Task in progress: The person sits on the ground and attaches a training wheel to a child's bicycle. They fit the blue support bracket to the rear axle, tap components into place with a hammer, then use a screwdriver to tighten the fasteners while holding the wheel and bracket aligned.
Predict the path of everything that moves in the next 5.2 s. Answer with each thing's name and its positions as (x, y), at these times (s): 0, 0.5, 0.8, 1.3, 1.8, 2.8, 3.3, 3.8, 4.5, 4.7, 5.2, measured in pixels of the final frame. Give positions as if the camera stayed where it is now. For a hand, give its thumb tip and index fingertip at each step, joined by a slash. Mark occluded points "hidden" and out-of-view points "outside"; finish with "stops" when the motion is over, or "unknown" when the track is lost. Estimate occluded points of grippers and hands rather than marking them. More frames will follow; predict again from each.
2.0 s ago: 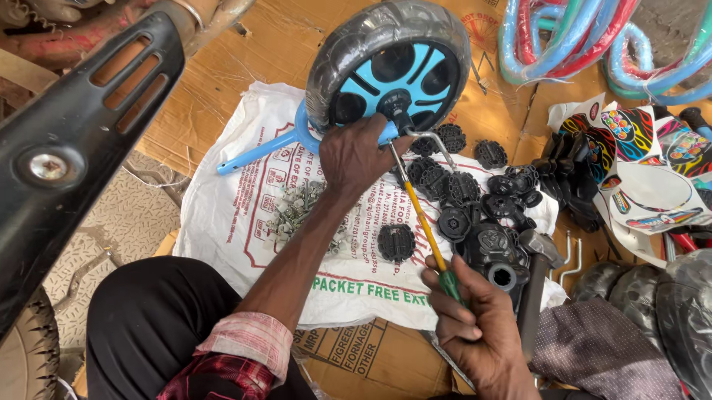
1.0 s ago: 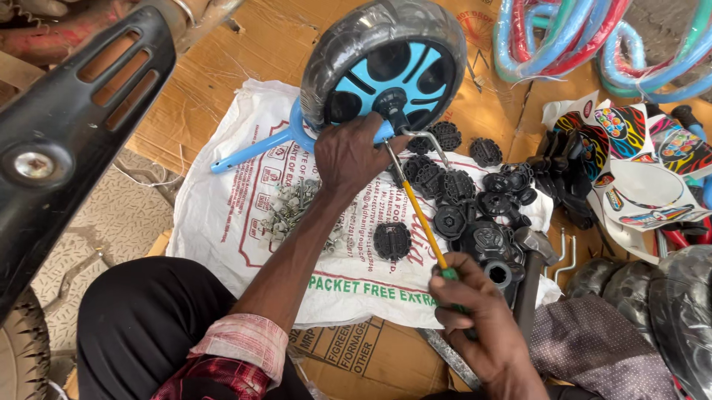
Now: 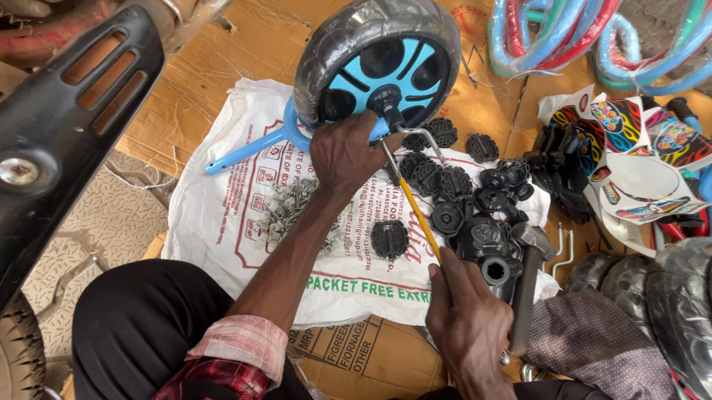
right hand: (441, 271)/(447, 255) (456, 260)/(438, 255) (448, 270)/(459, 254) (448, 268)/(448, 255) (453, 263)/(442, 255) (445, 272)/(458, 252) (447, 268)/(451, 251) (437, 269)/(430, 256) (433, 273)/(432, 256) (432, 275)/(447, 253) (430, 279)/(440, 258)

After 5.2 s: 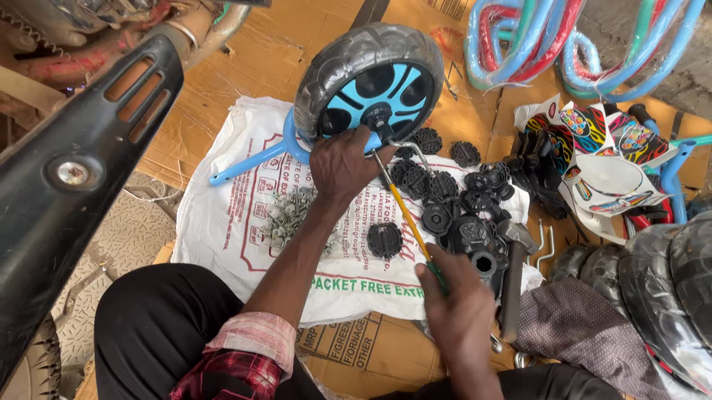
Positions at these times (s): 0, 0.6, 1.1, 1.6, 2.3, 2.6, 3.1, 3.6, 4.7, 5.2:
black and blue wheel with blue fork and crank: (360, 100) (359, 100) (361, 103) (361, 100) (361, 101) (362, 104) (361, 101) (360, 101) (391, 96) (354, 149)
yellow screwdriver with green handle: (417, 237) (415, 239) (411, 240) (408, 241) (410, 241) (414, 242) (411, 241) (413, 240) (502, 261) (442, 166)
left hand: (396, 148)/(365, 143) (394, 149)/(367, 141) (393, 150)/(366, 143) (393, 148)/(365, 145) (393, 149)/(367, 142) (394, 153)/(364, 148) (392, 148)/(364, 144) (392, 147)/(364, 144) (394, 59)/(350, 91) (341, 86)/(329, 136)
right hand: (424, 272)/(432, 252) (419, 273)/(424, 254) (417, 269)/(408, 257) (413, 272)/(411, 258) (416, 267)/(410, 253) (417, 275)/(422, 254) (429, 263)/(417, 256) (416, 269)/(424, 245) (461, 296)/(463, 289) (423, 193)/(421, 176)

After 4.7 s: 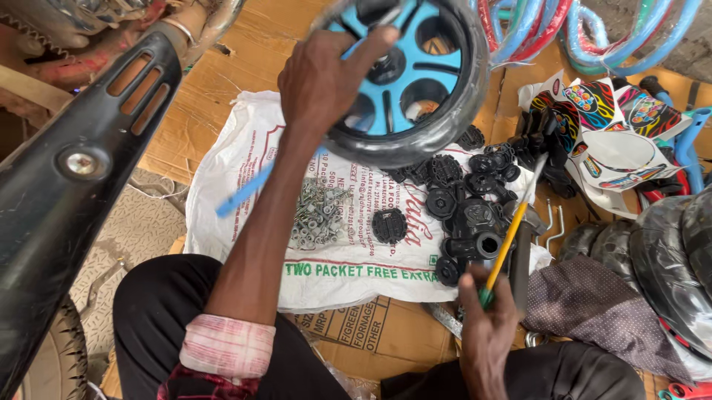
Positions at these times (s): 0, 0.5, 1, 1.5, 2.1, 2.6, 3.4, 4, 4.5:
black and blue wheel with blue fork and crank: (387, 80) (355, 136) (349, 116) (306, 90) (300, 92) (307, 89) (344, 89) (351, 94) (351, 89)
yellow screwdriver with green handle: (508, 240) (444, 149) (417, 131) (485, 92) (462, 128) (430, 124) (406, 207) (352, 187) (341, 182)
sheet of blue eye stickers: hidden (420, 156) (420, 156) (420, 156) (398, 147) (388, 155) (569, 141) stops
left hand: (387, 42)/(346, 78) (338, 74)/(330, 125) (341, 59)/(328, 73) (328, 147)/(323, 115) (324, 125)/(307, 85) (333, 123)/(336, 80) (362, 109)/(348, 73) (360, 91)/(359, 98) (325, 74)/(330, 76)
right hand: (468, 277)/(471, 271) (426, 176)/(424, 160) (379, 163)/(386, 147) (445, 150)/(455, 136) (443, 147)/(450, 149) (415, 147)/(425, 136) (402, 232)/(400, 222) (345, 211)/(345, 205) (343, 208)/(342, 206)

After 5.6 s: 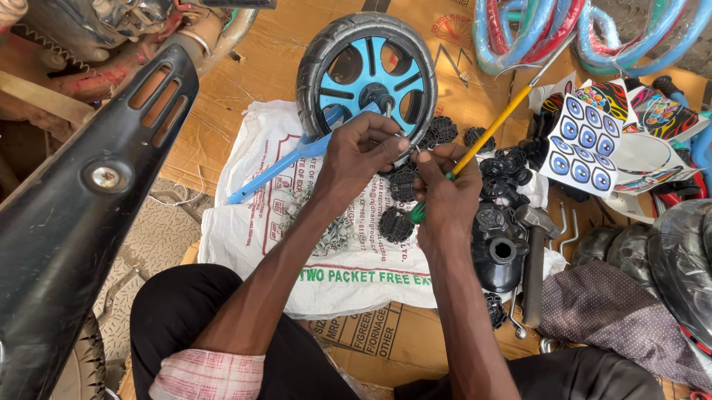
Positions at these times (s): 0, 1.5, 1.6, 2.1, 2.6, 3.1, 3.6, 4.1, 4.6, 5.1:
yellow screwdriver with green handle: (486, 136) (409, 225) (410, 227) (406, 218) (408, 223) (413, 221) (421, 223) (408, 248) (421, 249) (418, 239)
small metal screw: (409, 149) (370, 138) (373, 141) (374, 131) (378, 134) (386, 131) (390, 133) (373, 162) (388, 162) (380, 156)
left hand: (405, 143)/(400, 135) (371, 130)/(377, 140) (373, 132)/(379, 143) (371, 126)/(380, 141) (375, 129)/(384, 140) (359, 119)/(349, 118) (373, 122)/(358, 111) (372, 143)/(364, 124) (369, 161)/(397, 116) (390, 161)/(392, 121)
right hand: (421, 156)/(434, 153) (418, 278)/(429, 244) (416, 280)/(427, 244) (409, 272)/(421, 243) (409, 274)/(422, 246) (413, 275)/(426, 245) (425, 284)/(438, 255) (418, 304)/(428, 270) (425, 302)/(437, 271) (426, 285)/(434, 255)

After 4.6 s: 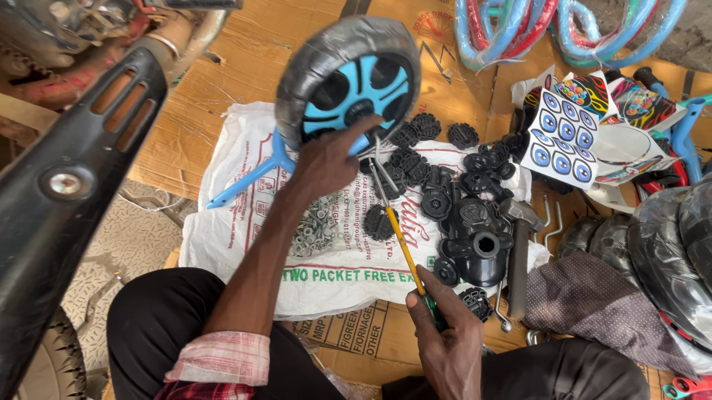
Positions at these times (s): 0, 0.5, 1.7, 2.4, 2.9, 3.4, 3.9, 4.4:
yellow screwdriver with green handle: (404, 246) (400, 236) (397, 226) stops
small metal screw: (369, 160) (361, 154) (357, 148) stops
left hand: (351, 159)/(377, 114) (372, 159)/(372, 118) (369, 154)/(371, 119) (369, 155)/(372, 118) (370, 160)/(370, 122) (368, 157)/(367, 120) stops
right hand: (409, 298)/(421, 267) (409, 282)/(417, 251) (406, 274)/(417, 245) (407, 274)/(418, 245) (405, 280)/(414, 260) (409, 273)/(411, 259) (413, 277)/(421, 251) (415, 274)/(420, 249)

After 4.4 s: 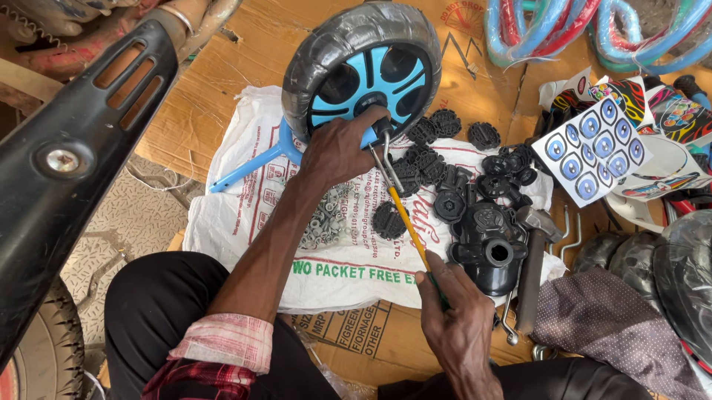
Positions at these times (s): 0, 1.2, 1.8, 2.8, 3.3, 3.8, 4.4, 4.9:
right hand: (423, 277)/(430, 252) (427, 275)/(433, 259) (444, 263)/(427, 256) (436, 274)/(426, 260) (432, 272)/(428, 260) (433, 274)/(437, 258) (451, 258)/(430, 258) (434, 268)/(436, 257)

